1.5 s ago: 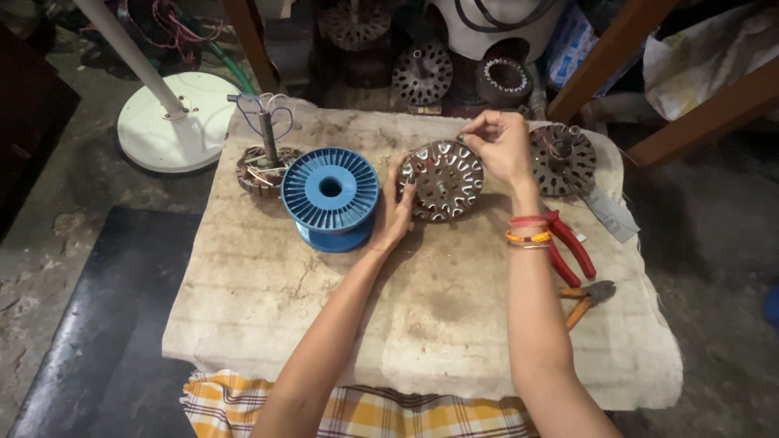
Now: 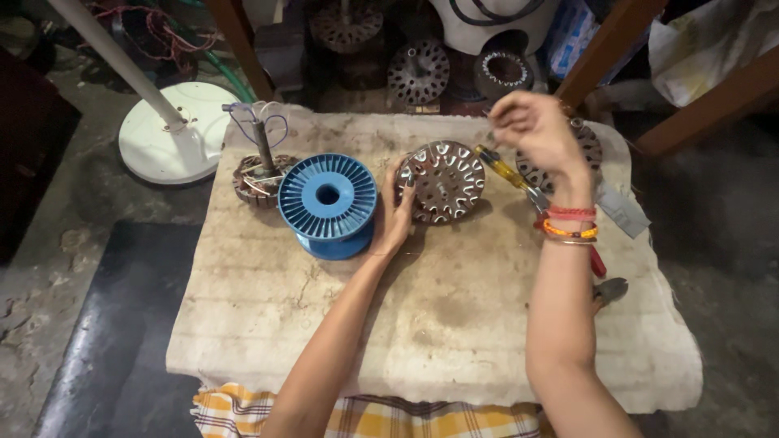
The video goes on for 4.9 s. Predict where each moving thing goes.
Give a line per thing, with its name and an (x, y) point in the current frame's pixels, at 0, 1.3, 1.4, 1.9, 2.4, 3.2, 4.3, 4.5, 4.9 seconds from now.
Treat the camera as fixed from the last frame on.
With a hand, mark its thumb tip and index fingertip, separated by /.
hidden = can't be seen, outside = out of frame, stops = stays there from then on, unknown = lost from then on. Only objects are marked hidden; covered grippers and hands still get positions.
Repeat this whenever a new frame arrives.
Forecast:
blue spool of copper wire: (329, 206) (329, 206) (329, 206) (329, 206) (329, 206) (323, 208) (295, 228) stops
left hand: (411, 185)/(400, 159) (410, 205)/(421, 154) (409, 205)/(421, 155) (409, 205)/(420, 154) (411, 204)/(418, 153) (393, 178)/(357, 153) (418, 193)/(410, 152) stops
right hand: (496, 136)/(493, 118) (463, 131)/(456, 117) (462, 130)/(457, 117) (452, 116)/(449, 105) (460, 113)/(462, 101) (444, 156)/(438, 119) (460, 141)/(451, 113) (457, 126)/(454, 103) (437, 124)/(433, 103)

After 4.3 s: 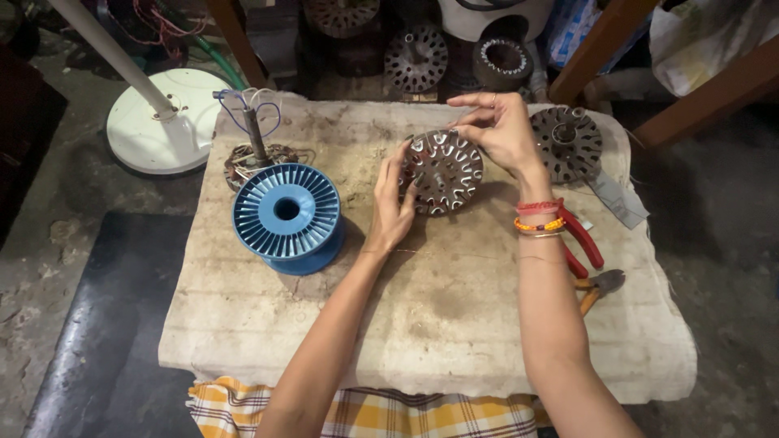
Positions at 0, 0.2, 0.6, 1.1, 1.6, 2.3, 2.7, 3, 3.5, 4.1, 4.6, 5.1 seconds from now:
right hand: (458, 130)/(449, 100) (455, 114)/(452, 90) (434, 112)/(431, 90) (509, 76)/(529, 55) (459, 123)/(460, 77) (426, 124)/(418, 89) (467, 93)/(474, 63) (481, 83)/(493, 52) (460, 115)/(454, 82) (442, 105)/(444, 75) (430, 110)/(430, 79) (501, 78)/(518, 49)

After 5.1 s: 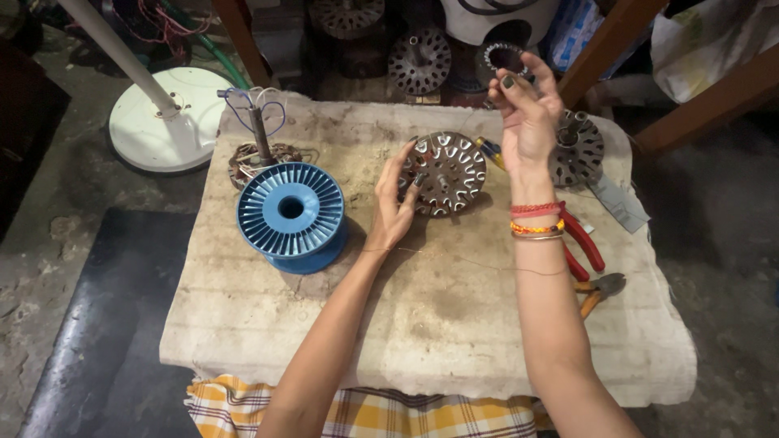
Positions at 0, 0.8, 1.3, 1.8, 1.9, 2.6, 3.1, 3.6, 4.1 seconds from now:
right hand: (504, 81)/(521, 53) (462, 129)/(459, 88) (441, 119)/(439, 82) (438, 124)/(440, 80) (440, 121)/(441, 81) (485, 101)/(495, 63) (467, 122)/(464, 91) (442, 118)/(439, 91) (441, 114)/(444, 86)

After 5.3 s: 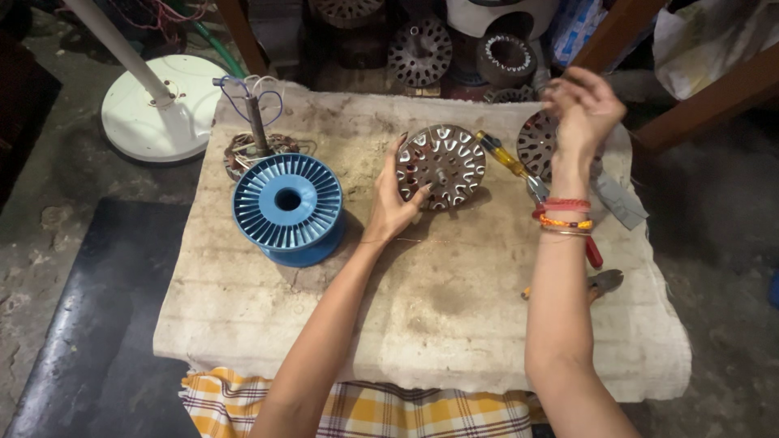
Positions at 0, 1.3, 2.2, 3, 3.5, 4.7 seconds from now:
blue spool of copper wire: (288, 209) (288, 209) (305, 199) (375, 143) (377, 148) (374, 164)
left hand: (430, 190)/(401, 134) (379, 254)/(384, 233) (338, 210)/(295, 186) (371, 142)/(386, 131) (357, 145)/(403, 137) (390, 175)/(358, 156)
right hand: (559, 89)/(567, 69) (468, 217)/(497, 169) (427, 203)/(423, 147) (426, 192)/(464, 143) (416, 202)/(472, 125) (435, 220)/(439, 179)

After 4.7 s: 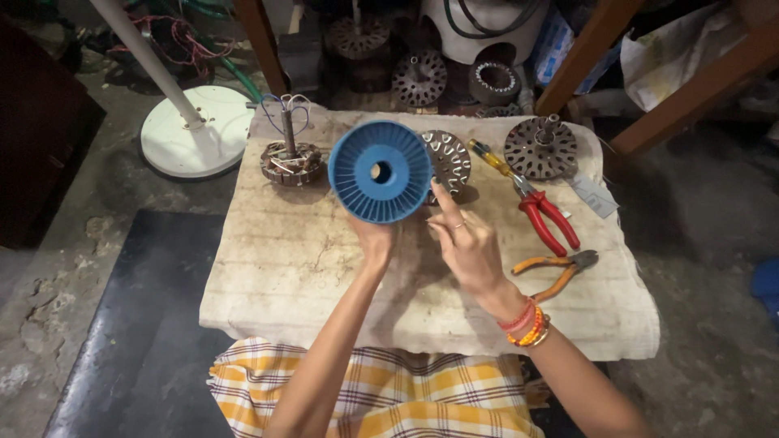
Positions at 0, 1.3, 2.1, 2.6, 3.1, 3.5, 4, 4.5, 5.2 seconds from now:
blue spool of copper wire: (381, 174) (358, 178) (382, 181) (365, 178) (384, 193) (383, 200) (386, 219) (355, 199) (363, 185)
left hand: (394, 186)/(366, 170) (383, 199)/(362, 184) (358, 189)/(384, 177) (379, 188)/(372, 175) (405, 207)/(379, 189) (396, 213)/(370, 195) (379, 223)/(375, 208) (339, 204)/(368, 195) (384, 200)/(350, 182)
right hand: (436, 224)/(438, 186) (414, 221)/(449, 174) (425, 221)/(452, 168) (412, 234)/(430, 189) (423, 226)/(423, 178) (418, 231)/(413, 187) (428, 222)/(422, 173) (429, 198)/(449, 149) (409, 231)/(434, 179)

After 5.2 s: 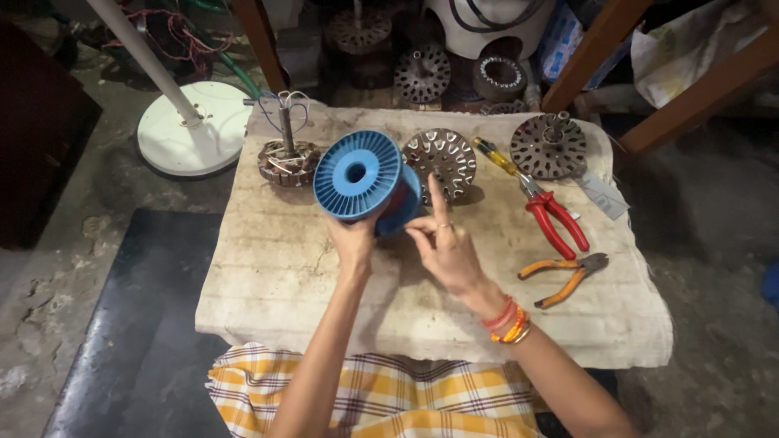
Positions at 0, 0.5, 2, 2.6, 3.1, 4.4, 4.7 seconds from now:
blue spool of copper wire: (365, 183) (378, 217) (375, 187) stops
left hand: (386, 199)/(351, 180) (367, 232)/(368, 197) (367, 227)/(375, 225) stops
right hand: (412, 230)/(438, 177) (431, 235)/(421, 178) (424, 232)/(416, 189) (405, 225)/(426, 186) (403, 219)/(423, 184) (409, 228)/(429, 188) (411, 221)/(431, 185)

